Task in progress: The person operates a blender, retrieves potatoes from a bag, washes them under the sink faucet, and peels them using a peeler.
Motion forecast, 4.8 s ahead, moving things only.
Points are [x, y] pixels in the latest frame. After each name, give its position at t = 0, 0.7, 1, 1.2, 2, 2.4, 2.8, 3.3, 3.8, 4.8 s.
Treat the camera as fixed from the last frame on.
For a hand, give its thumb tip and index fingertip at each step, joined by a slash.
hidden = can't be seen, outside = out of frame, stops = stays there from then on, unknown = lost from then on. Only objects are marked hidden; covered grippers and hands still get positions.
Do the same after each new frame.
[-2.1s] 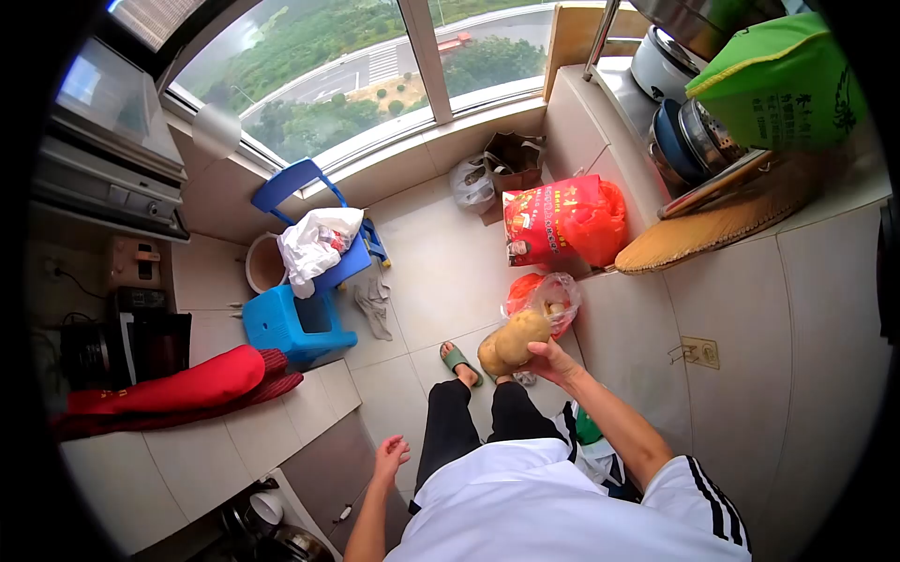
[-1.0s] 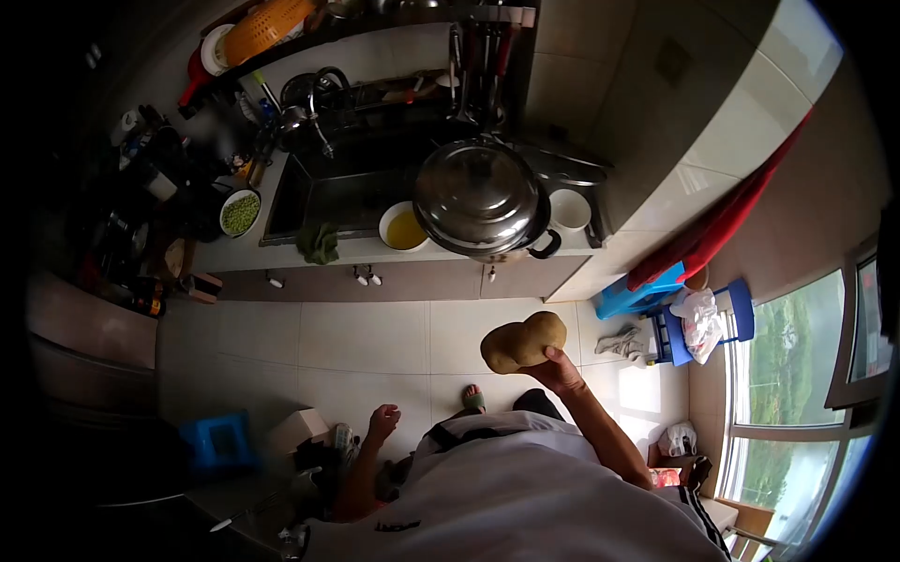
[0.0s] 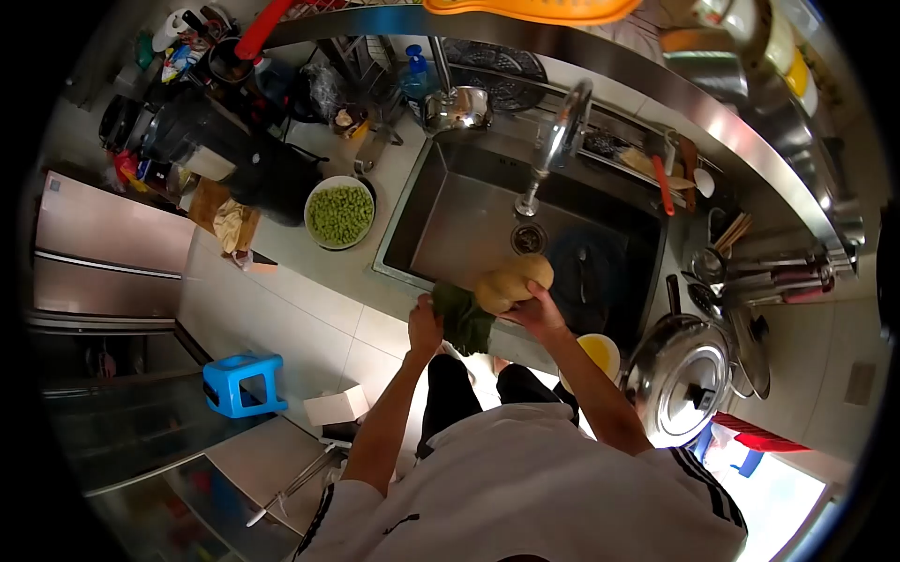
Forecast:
large potato: [499, 289] [426, 197] [450, 207] [450, 207] [450, 207] [450, 207] [450, 207] [450, 207] [450, 207] [452, 187]
small potato: [532, 274] [467, 213] [482, 219] [482, 219] [482, 219] [493, 225] [503, 231] [514, 238] [510, 230] [460, 241]
green dishcloth: [461, 318] [394, 282] [395, 285] [391, 287] stops
left hand: [433, 313]/[429, 299] [375, 276]/[377, 256] [397, 268]/[403, 252] [407, 274]/[413, 257] [464, 273]/[467, 263] [511, 266]/[514, 257] [520, 227]/[528, 230] [512, 221]/[513, 219] [502, 216]/[509, 217] [503, 211]/[506, 209]
right hand: [532, 283]/[512, 270] [477, 231]/[491, 244] [500, 233]/[520, 237] [508, 244]/[522, 236] [524, 205]/[514, 200] [524, 253]/[522, 249] [527, 257]/[530, 251] [519, 230]/[518, 235] [542, 221]/[531, 219] [522, 226]/[514, 230]

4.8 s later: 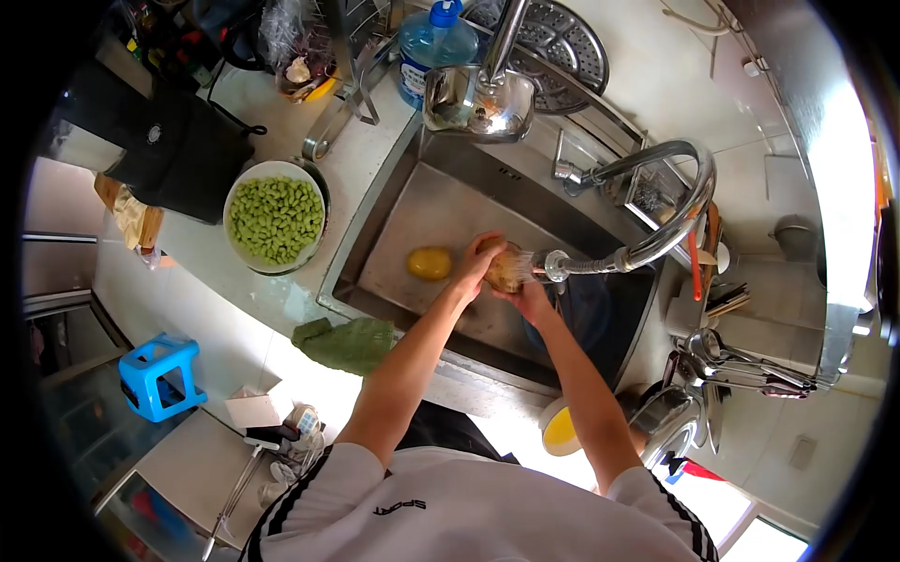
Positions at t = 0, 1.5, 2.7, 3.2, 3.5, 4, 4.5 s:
large potato: [506, 270] [520, 269] [551, 330] [564, 339] [588, 349] [575, 347] [542, 354]
white vegetable peeler: hidden hidden hidden hidden hidden [500, 321] [461, 317]
left hand: [501, 242]/[501, 236] [508, 249]/[520, 248] [490, 290]/[465, 276] [471, 293]/[466, 282] [469, 276]/[479, 283] [455, 262]/[477, 282] [441, 260]/[459, 285]
right hand: [518, 262]/[503, 261] [522, 252]/[525, 241] [626, 270]/[622, 241] [695, 204]/[701, 206] [722, 230]/[722, 229] [504, 346]/[509, 337] [466, 336]/[477, 341]

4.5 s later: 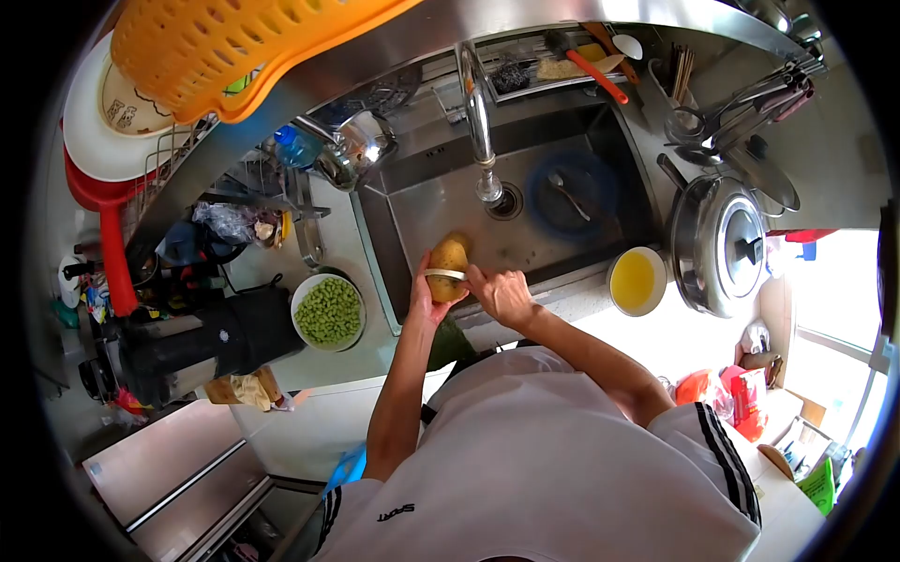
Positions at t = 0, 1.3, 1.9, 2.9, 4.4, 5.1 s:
large potato: [447, 273] [432, 281] [428, 278] [427, 269] [429, 285] [423, 282]
white vegetable peeler: [456, 275] [453, 252] [446, 256] [451, 261] [472, 256] [478, 244]
left hand: [423, 252]/[452, 254] [403, 261]/[437, 257] [402, 257]/[433, 254] [398, 257]/[433, 250] [397, 269]/[435, 263] [395, 268]/[426, 263]
right hand: [469, 284]/[481, 281] [470, 270]/[474, 266] [473, 265]/[472, 260] [473, 276]/[470, 270] [482, 270]/[482, 265] [483, 269]/[487, 267]

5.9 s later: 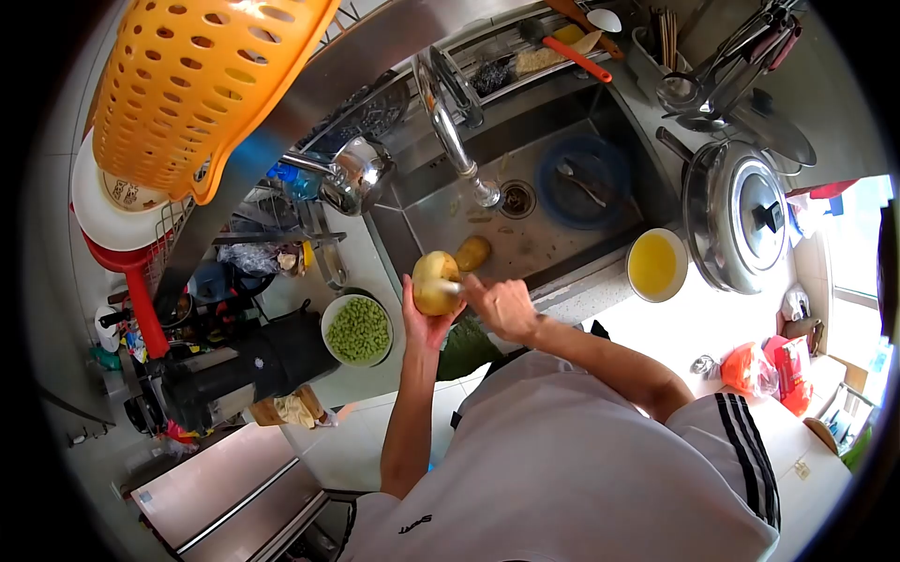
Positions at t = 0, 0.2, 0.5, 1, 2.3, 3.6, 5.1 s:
white vegetable peeler: [454, 288] [459, 257] [455, 287] [489, 243] [449, 290] [465, 234] [498, 242]
right hand: [470, 292]/[475, 282] [489, 281]/[488, 275] [481, 292]/[479, 279] [500, 261]/[507, 258] [471, 297]/[467, 284] [469, 259]/[475, 269] [513, 265]/[513, 259]

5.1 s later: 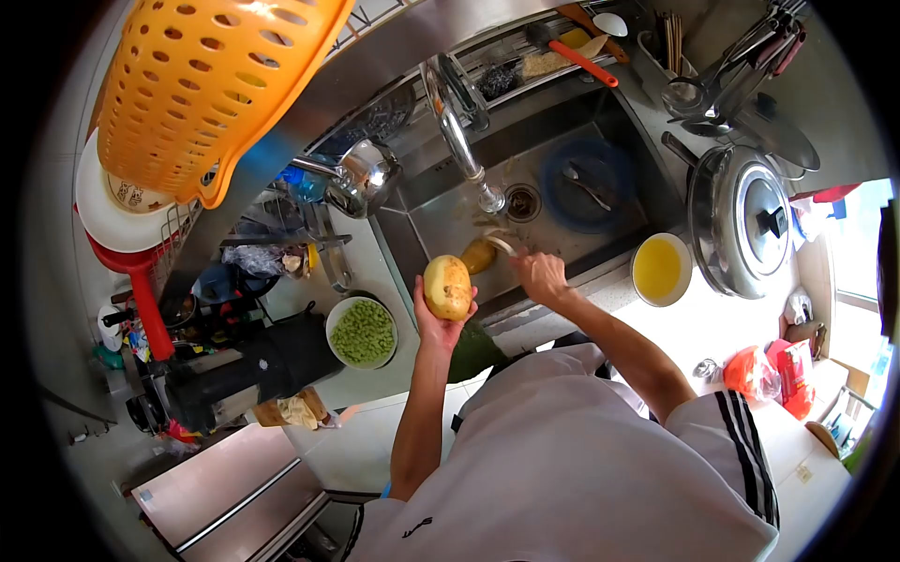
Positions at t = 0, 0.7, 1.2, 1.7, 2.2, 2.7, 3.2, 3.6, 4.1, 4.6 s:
white vegetable peeler: [503, 246] [454, 297] [486, 254] [482, 257] [456, 296] [464, 282] [466, 268] [460, 296] [493, 254] [471, 272]
right hand: [519, 269]/[519, 263] [475, 305]/[481, 292] [504, 277]/[503, 272] [494, 277]/[501, 271] [481, 300]/[486, 292] [497, 284]/[499, 283] [487, 285]/[492, 276] [481, 302]/[485, 289] [514, 277]/[516, 269] [498, 288]/[500, 275]

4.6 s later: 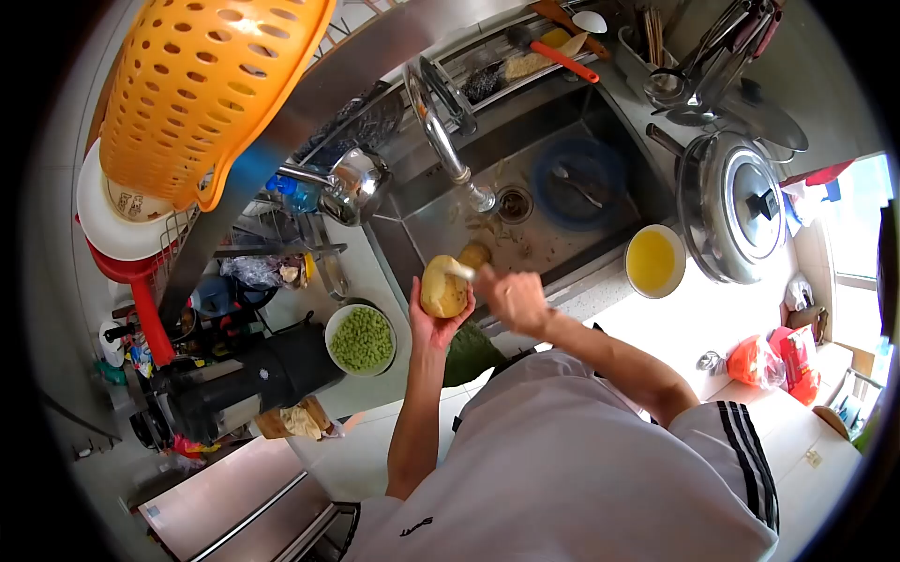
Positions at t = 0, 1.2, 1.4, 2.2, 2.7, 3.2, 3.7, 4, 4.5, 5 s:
white vegetable peeler: [464, 273] [486, 229] [484, 237] [454, 276] [473, 253] [487, 246] [454, 263] [494, 241] [482, 244] [504, 245]
left hand: [416, 279]/[449, 269] [460, 307]/[437, 260] [459, 301]/[432, 252] [405, 271]/[442, 263] [411, 272]/[446, 267] [411, 273]/[447, 269] [408, 268]/[445, 265] [415, 273]/[453, 266] [416, 269]/[453, 259] [420, 275]/[453, 264]
right hand: [491, 288]/[492, 274] [483, 255]/[488, 243] [483, 259]/[489, 259] [468, 286]/[476, 275] [493, 268]/[494, 265] [498, 265]/[505, 263] [472, 277]/[482, 272] [503, 258]/[507, 256] [494, 261]/[506, 259] [513, 260]/[523, 265]

